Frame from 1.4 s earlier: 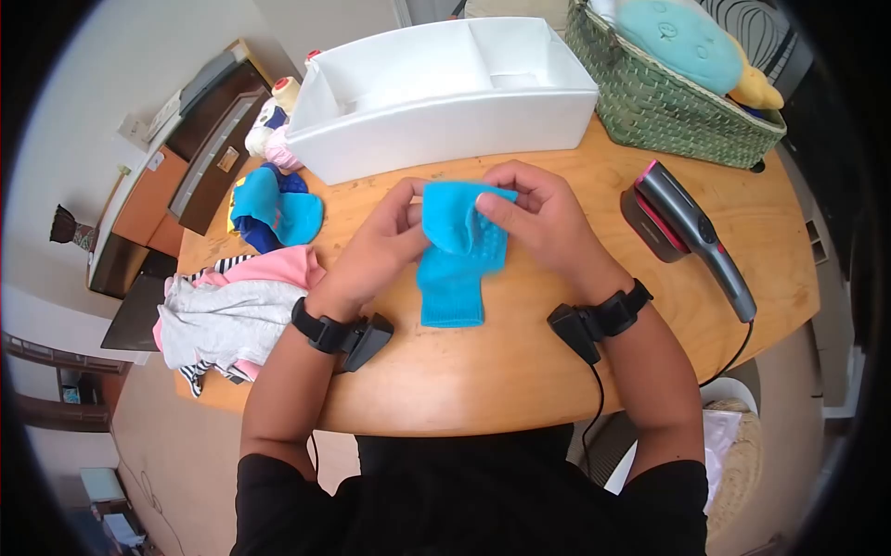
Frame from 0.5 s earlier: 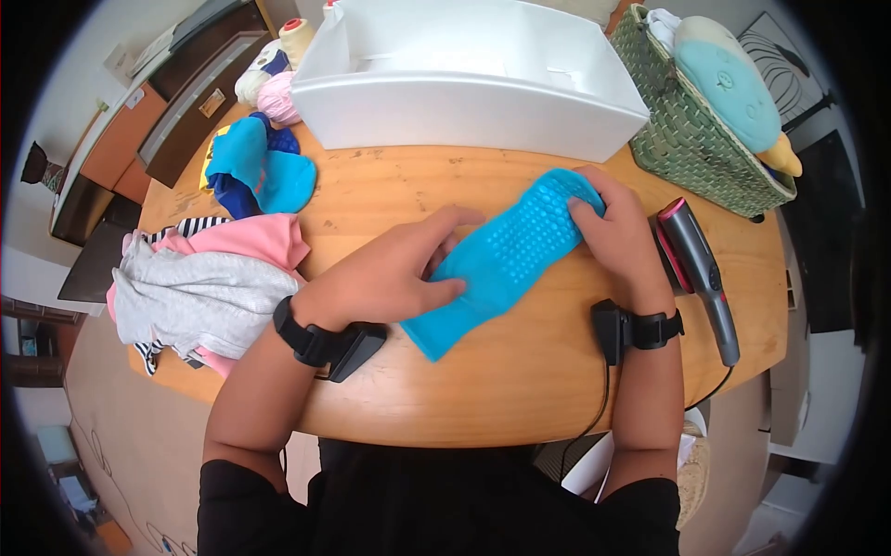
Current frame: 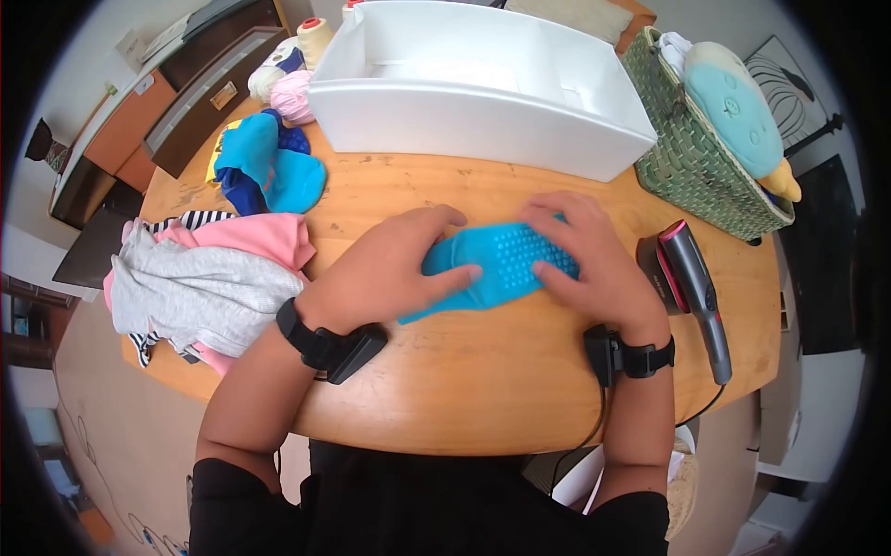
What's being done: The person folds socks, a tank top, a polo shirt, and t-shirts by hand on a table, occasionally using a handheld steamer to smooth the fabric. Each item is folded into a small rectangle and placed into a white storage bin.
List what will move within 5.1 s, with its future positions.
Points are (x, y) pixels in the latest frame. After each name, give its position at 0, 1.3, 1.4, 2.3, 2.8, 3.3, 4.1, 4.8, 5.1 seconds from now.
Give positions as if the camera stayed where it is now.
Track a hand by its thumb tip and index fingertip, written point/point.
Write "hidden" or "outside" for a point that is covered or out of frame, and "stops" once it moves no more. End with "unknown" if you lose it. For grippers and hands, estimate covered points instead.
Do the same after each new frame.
turquoise grip sock: (494, 264) (502, 324) (507, 328) (505, 305) (508, 267) (503, 282) (485, 267) (499, 298) (502, 303)
left hand: (450, 265)/(460, 224) (463, 297)/(497, 213) (468, 320)/(508, 231) (470, 272)/(462, 252) (494, 285)/(505, 237) (474, 253)/(492, 229) (481, 260)/(485, 226) (476, 282)/(493, 239) (476, 295)/(491, 243)
right hand: (552, 262)/(533, 211) (497, 279)/(485, 240) (499, 286)/(484, 256) (507, 299)/(503, 232) (517, 265)/(507, 240) (524, 270)/(502, 258) (514, 279)/(494, 228) (508, 271)/(512, 258) (558, 270)/(577, 243)

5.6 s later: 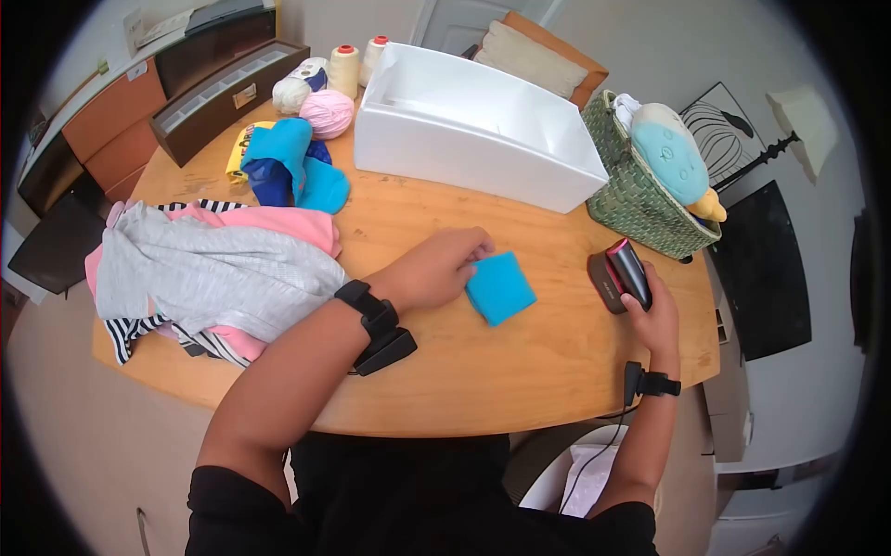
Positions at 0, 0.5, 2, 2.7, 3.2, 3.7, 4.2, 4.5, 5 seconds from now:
turquoise grip sock: (500, 288) (485, 306) (502, 294) (539, 245) (554, 223) (566, 232) stops
turquoise grip sock: (295, 160) (295, 160) (295, 160) (295, 160) (295, 160) (295, 160) (295, 160) (302, 163) (356, 149)
gray and pink handheld steamer: (626, 278) (531, 275) (633, 294) (642, 308) stops
left hand: (474, 268)/(487, 251) (458, 241)/(467, 228) (479, 299)/(481, 270) (474, 258)/(474, 242) (470, 262)/(474, 244) (470, 265)/(474, 244) (446, 214)/(437, 197) (327, 192)/(317, 181) (399, 160)/(396, 140)
right hand: (625, 298)/(645, 263) (541, 305)/(548, 244) (634, 314)/(652, 277) (536, 284)/(533, 259) (556, 246)/(554, 234) (519, 266)/(512, 251) (513, 275)/(504, 263) stops

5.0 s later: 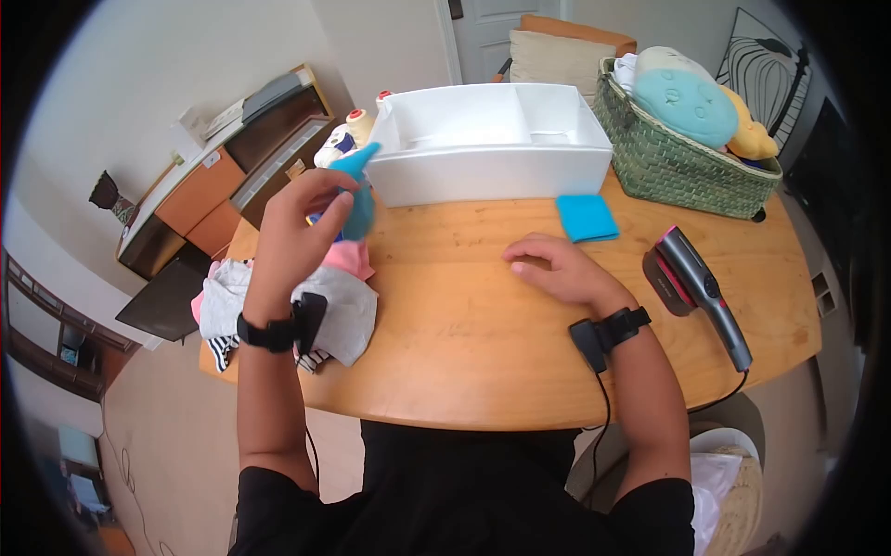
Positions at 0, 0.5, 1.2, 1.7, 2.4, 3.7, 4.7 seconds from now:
turquoise grip sock: (355, 195) (496, 259) (499, 239) (476, 270) (477, 299) (469, 303) (478, 287)
left hand: (351, 198)/(352, 184) (475, 277)/(488, 258) (493, 300)/(491, 238) (466, 263)/(484, 244) (474, 275)/(492, 261) (470, 291)/(482, 261) (469, 277)/(480, 257)
right hand: (518, 269)/(510, 260) (523, 238)/(511, 203) (523, 238)/(534, 182) (515, 266)/(515, 200) (489, 278)/(483, 247) (503, 291)/(475, 253) (513, 278)/(480, 269)

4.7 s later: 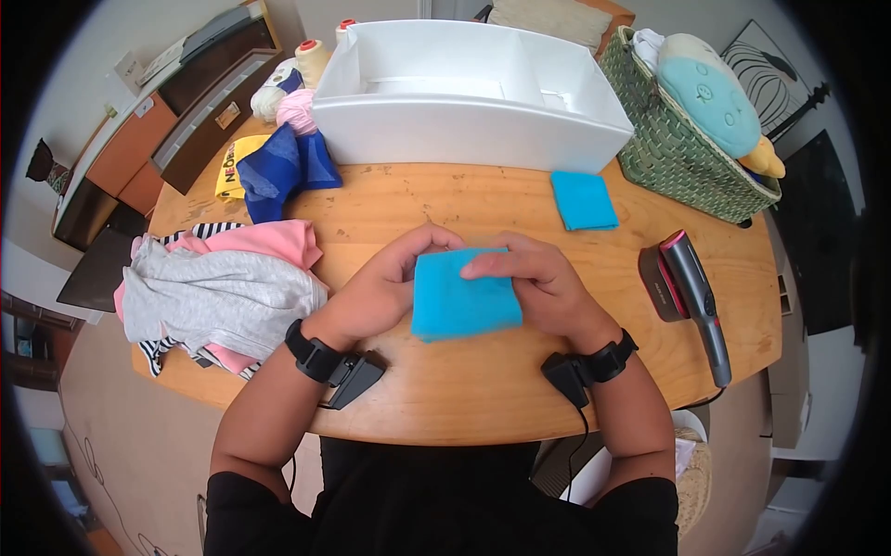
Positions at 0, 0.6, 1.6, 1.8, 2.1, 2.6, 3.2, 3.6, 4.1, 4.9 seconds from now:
turquoise grip sock: (464, 293) (466, 271) (475, 276) (468, 275) (453, 263) (454, 273) (464, 268) (529, 233) (590, 191) (571, 217)
left hand: (452, 279)/(467, 250) (447, 258)/(459, 223) (459, 259)/(465, 244) (451, 261)/(457, 251) (449, 256)/(439, 244) (457, 269)/(438, 258) (449, 253)/(437, 233) (445, 247)/(444, 218) (452, 273)/(460, 241) (453, 280)/(466, 256)
right hand: (507, 279)/(468, 271) (481, 295)/(465, 236) (477, 282)/(474, 238) (477, 284)/(477, 221) (473, 281)/(481, 224) (482, 269)/(498, 263) (486, 265)/(496, 251) (549, 220)/(552, 186) (616, 183)/(614, 168) (569, 235)/(581, 199)

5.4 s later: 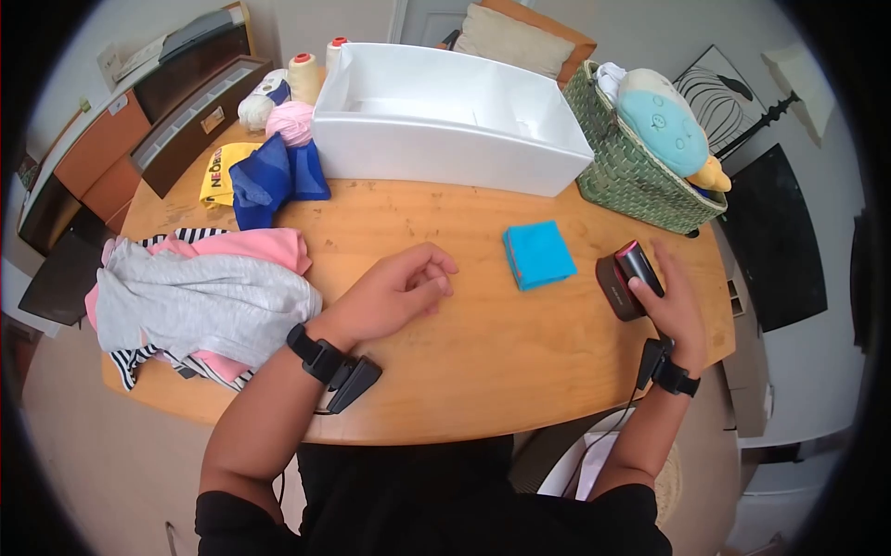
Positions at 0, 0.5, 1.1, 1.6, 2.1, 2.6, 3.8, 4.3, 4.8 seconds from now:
turquoise grip sock: (539, 253) (539, 253) (539, 253) (539, 253) (539, 253) (530, 246) (552, 214) stops
gray and pink handheld steamer: (635, 278) (602, 228) (567, 221) (563, 254) (635, 277) (645, 292) stops
dark blue grip sock: (260, 182) (260, 182) (260, 182) (260, 182) (260, 182) (260, 182) hidden (263, 185) (440, 217)
left hand: (446, 285)/(453, 276) (443, 292)/(453, 282) (445, 293)/(452, 283) (446, 293)/(453, 284) (449, 290)/(453, 284) (447, 288)/(452, 283) (337, 167)/(329, 137) (257, 182)/(248, 161) (394, 211)/(398, 183)
right hand: (636, 283)/(656, 240) (601, 247)/(622, 180) (568, 241)/(574, 175) (569, 277)/(575, 214) (632, 290)/(654, 248) (527, 282)/(522, 235) (520, 268)/(508, 260) (516, 273)/(503, 266) (517, 284)/(500, 252)

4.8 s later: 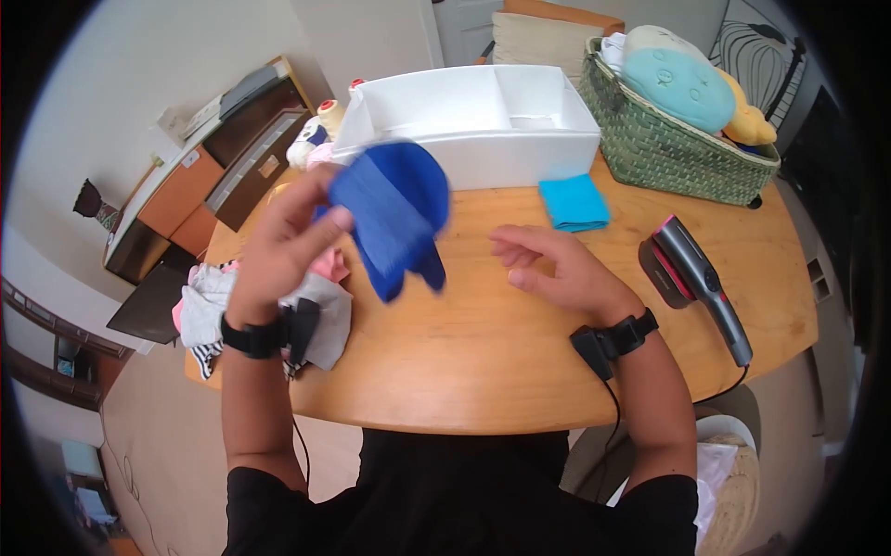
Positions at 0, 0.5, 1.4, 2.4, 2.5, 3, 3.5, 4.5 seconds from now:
dark blue grip sock: (391, 215) (493, 276) (484, 287) (495, 297) (498, 286) (484, 301) (480, 301) (481, 270)
left hand: (349, 216)/(355, 195) (480, 302)/(487, 261) (427, 270)/(447, 237) (473, 285)/(457, 216) (473, 287)/(456, 209) (462, 275)/(476, 255) (452, 281)/(477, 272) (460, 265)/(467, 227)
right hand: (509, 272)/(498, 243) (524, 254)/(525, 230) (550, 301)/(542, 301) (496, 287)/(482, 255) (503, 266)/(495, 235) (510, 269)/(500, 268) (513, 276)/(500, 271) (499, 271)/(473, 248)

